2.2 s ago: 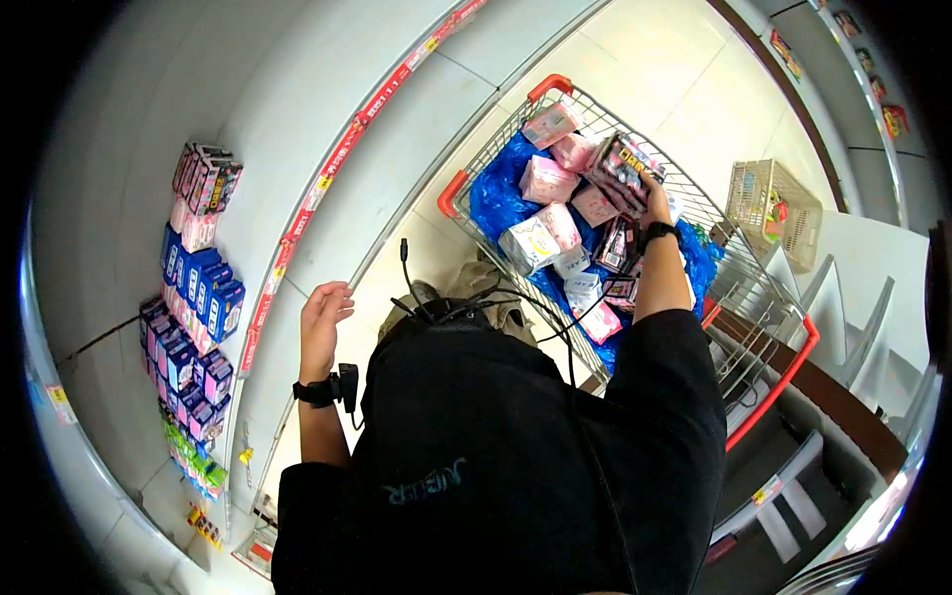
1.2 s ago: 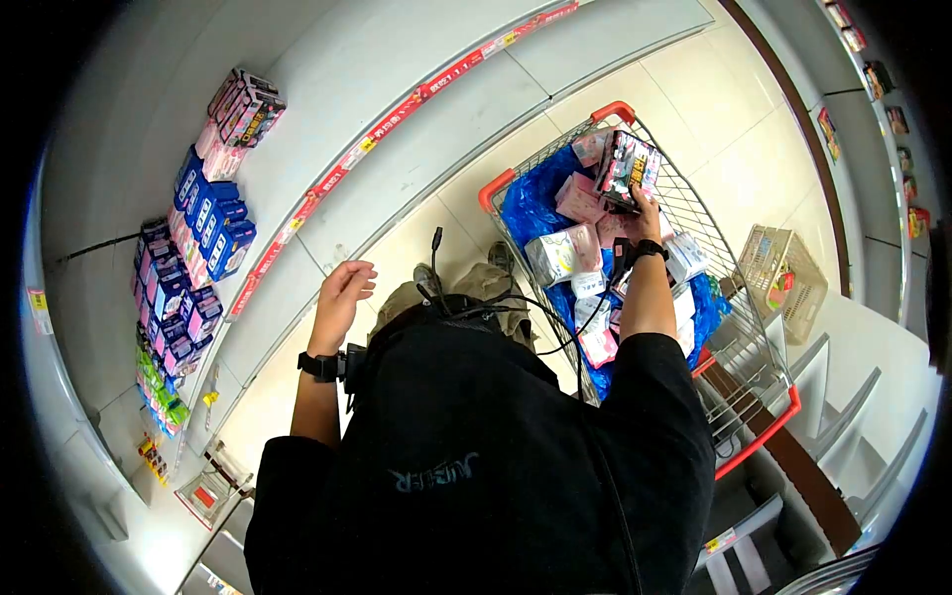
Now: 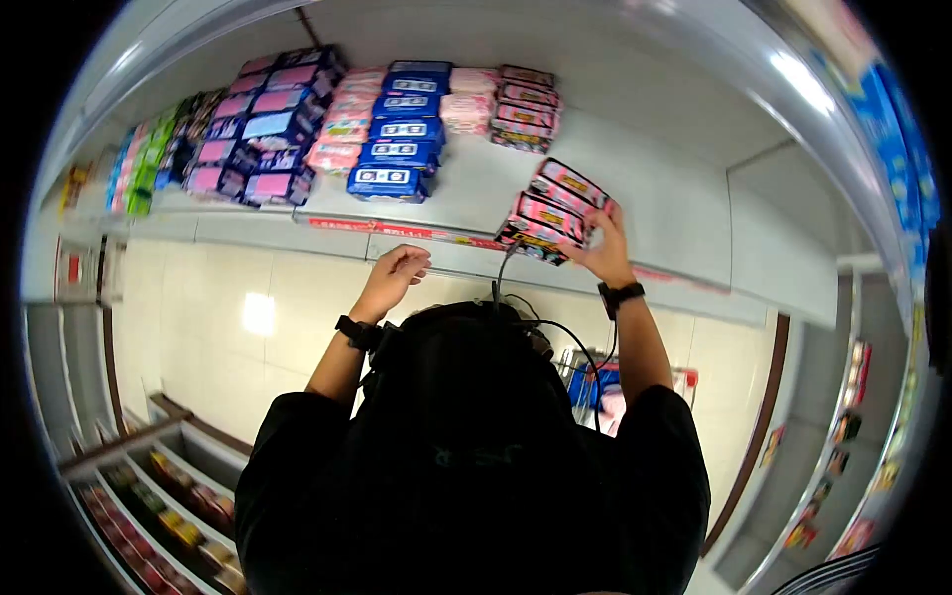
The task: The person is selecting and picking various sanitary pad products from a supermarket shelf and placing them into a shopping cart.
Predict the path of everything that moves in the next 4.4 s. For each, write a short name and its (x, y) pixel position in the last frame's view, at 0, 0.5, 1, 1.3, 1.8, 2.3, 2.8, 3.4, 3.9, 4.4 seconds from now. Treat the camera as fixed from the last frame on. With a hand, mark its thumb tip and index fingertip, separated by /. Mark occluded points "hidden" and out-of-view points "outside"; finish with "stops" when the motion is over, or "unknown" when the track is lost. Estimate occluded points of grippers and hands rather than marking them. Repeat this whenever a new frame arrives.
pair of black and pink pad packs: (556, 210) (508, 162) (522, 155) stops
black and pink pad pack: (586, 497) (586, 497) (586, 497) (586, 497) (586, 497) (613, 488) (652, 472) (518, 195) stops
left hand: (426, 257)/(433, 256) (372, 289)/(379, 289) (383, 270)/(389, 270) (429, 267)/(437, 268) (520, 342)/(520, 344) (536, 388)/(534, 386) (499, 355)/(501, 356) (332, 295)/(341, 294) (428, 304)/(434, 306) (575, 397)/(572, 395)
right hand: (578, 254)/(602, 240) (508, 190)/(519, 157) (531, 186)/(554, 148) (590, 281)/(625, 269) (564, 525)/(575, 529) (591, 494)/(605, 493) (651, 483)/(675, 478) (530, 206)/(552, 191) (639, 396)/(658, 395) (592, 495)/(589, 503)

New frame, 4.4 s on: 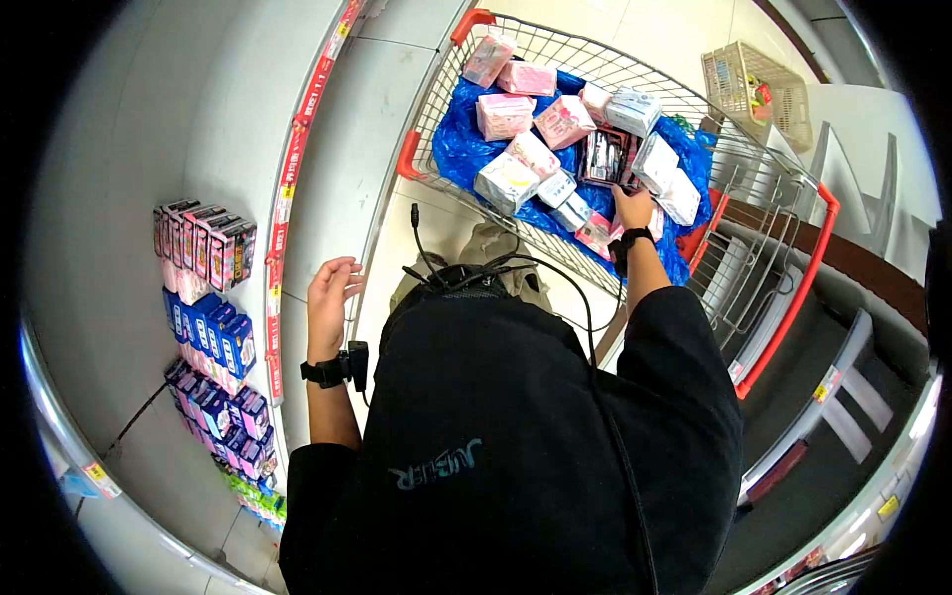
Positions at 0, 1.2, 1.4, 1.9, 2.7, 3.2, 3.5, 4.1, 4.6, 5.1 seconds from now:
black and pink pad pack: (631, 164) (628, 151) (637, 150) (681, 219) (213, 351) (148, 232) (143, 244) stops
black and pink pad pack: (602, 158) (598, 153) (602, 159) (633, 230) (252, 365) (229, 347) (227, 361) (203, 362) (154, 245) (159, 237)
left hand: (342, 257)/(351, 252) (368, 266)/(375, 262) (370, 258)/(377, 254) (344, 260)/(354, 253) (255, 369)/(238, 351) (229, 368)/(227, 366) (229, 379)/(231, 383) (210, 381)/(210, 385) (220, 390)/(219, 384) (226, 387)/(224, 378)
right hand: (604, 181)/(621, 185) (637, 149)/(615, 146) (638, 158)/(614, 155) (675, 224)/(653, 218) (229, 337)/(217, 323) (159, 219)/(151, 207) (151, 235)/(144, 227) (175, 321)/(164, 322) (155, 241)/(146, 223) (183, 194)/(179, 169)

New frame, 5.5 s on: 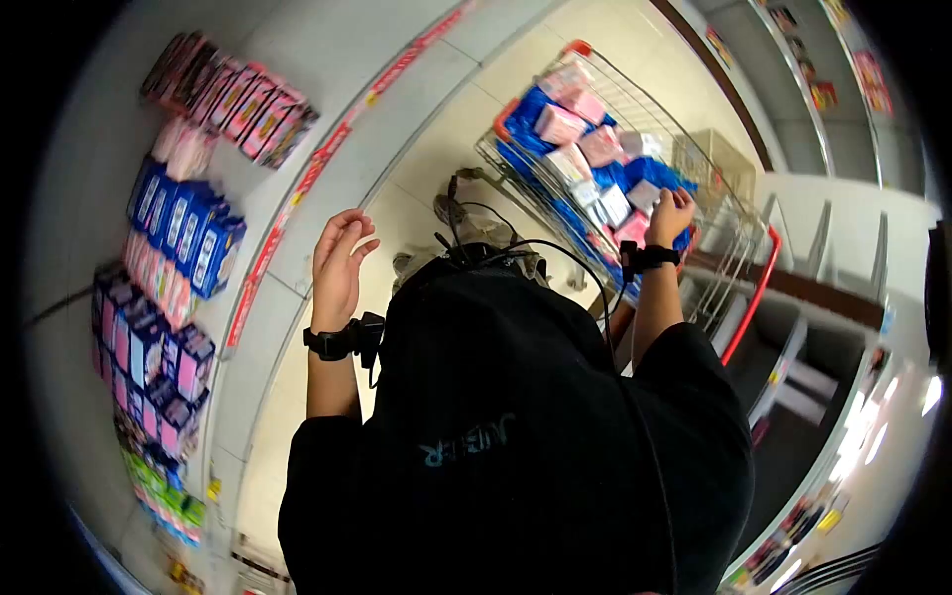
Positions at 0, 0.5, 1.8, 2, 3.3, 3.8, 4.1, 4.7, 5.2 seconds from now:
pale pink pad pack: (599, 146) (599, 146) (439, 167) (267, 332) (190, 170) (201, 170) stops
left hand: (353, 221)/(361, 207) (482, 195)/(480, 188) (374, 311)/(345, 278) (300, 351)/(244, 305) (239, 332)/(227, 339) (252, 316)/(234, 310) (307, 303)/(292, 279) (417, 241)/(399, 222) (464, 233)/(453, 221)
right hand: (662, 186)/(673, 186) (638, 189)/(643, 188) (471, 171)/(452, 103) (306, 330)/(238, 253) (203, 160)/(180, 154) (215, 111)/(210, 88) (542, 119)/(559, 105) (583, 142)/(593, 132) (576, 157)/(577, 145)

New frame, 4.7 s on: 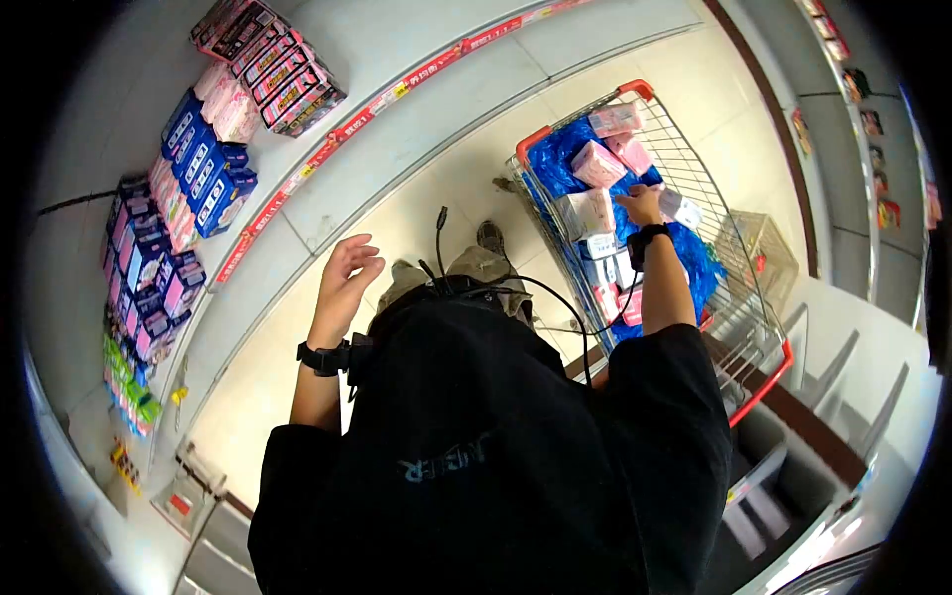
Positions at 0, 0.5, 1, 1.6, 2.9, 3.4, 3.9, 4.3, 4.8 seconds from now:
pale pink pad pack: (599, 211) (605, 201) (594, 188) (631, 146) (245, 157) (255, 185) stops
pale pink pad pack: (597, 165) (597, 165) (590, 161) (646, 109) (229, 137) (231, 160) stops
pale pink pad pack: (629, 152) (629, 152) (629, 152) (629, 152) (629, 152) (629, 152) (629, 152) (625, 167) (654, 178)
left hand: (380, 260)/(372, 235) (426, 266)/(422, 250) (439, 265)/(435, 253) (419, 250)/(414, 240) (216, 309)/(218, 298) (253, 309)/(261, 296) (440, 245)/(444, 237) (478, 282)/(474, 272) (501, 244)/(507, 237)
right hand: (615, 195)/(630, 187) (603, 209)/(610, 196) (597, 194)/(591, 163) (638, 160)/(650, 127) (257, 173)/(225, 142) (412, 163)/(423, 117) (681, 225)/(696, 218) (650, 175)/(671, 152) (733, 185)/(728, 150)

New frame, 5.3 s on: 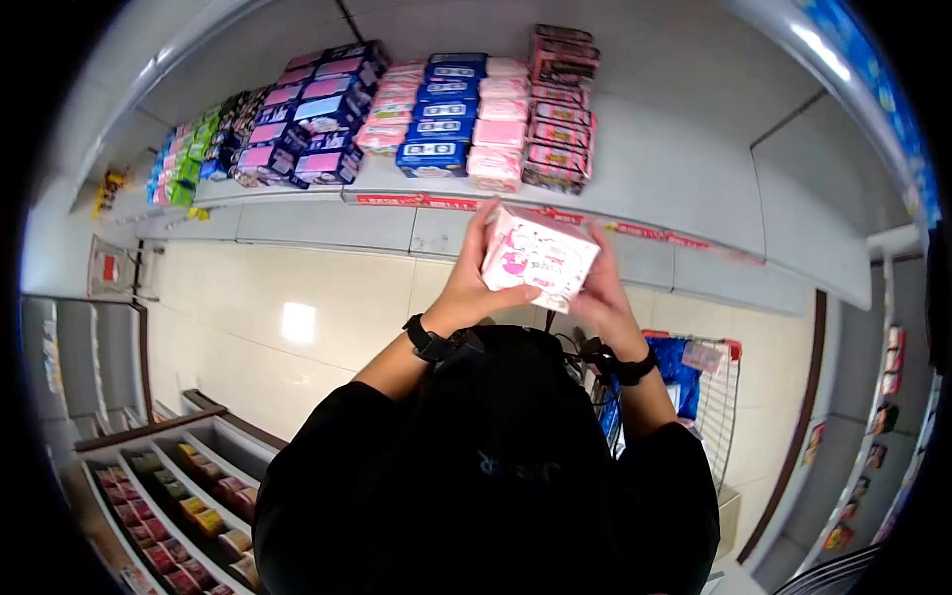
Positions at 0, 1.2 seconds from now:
pale pink pad pack: (538, 257) (523, 48)
left hand: (549, 286)/(511, 192) (391, 135)/(384, 129)
right hand: (573, 292)/(586, 225) (532, 51)/(532, 34)

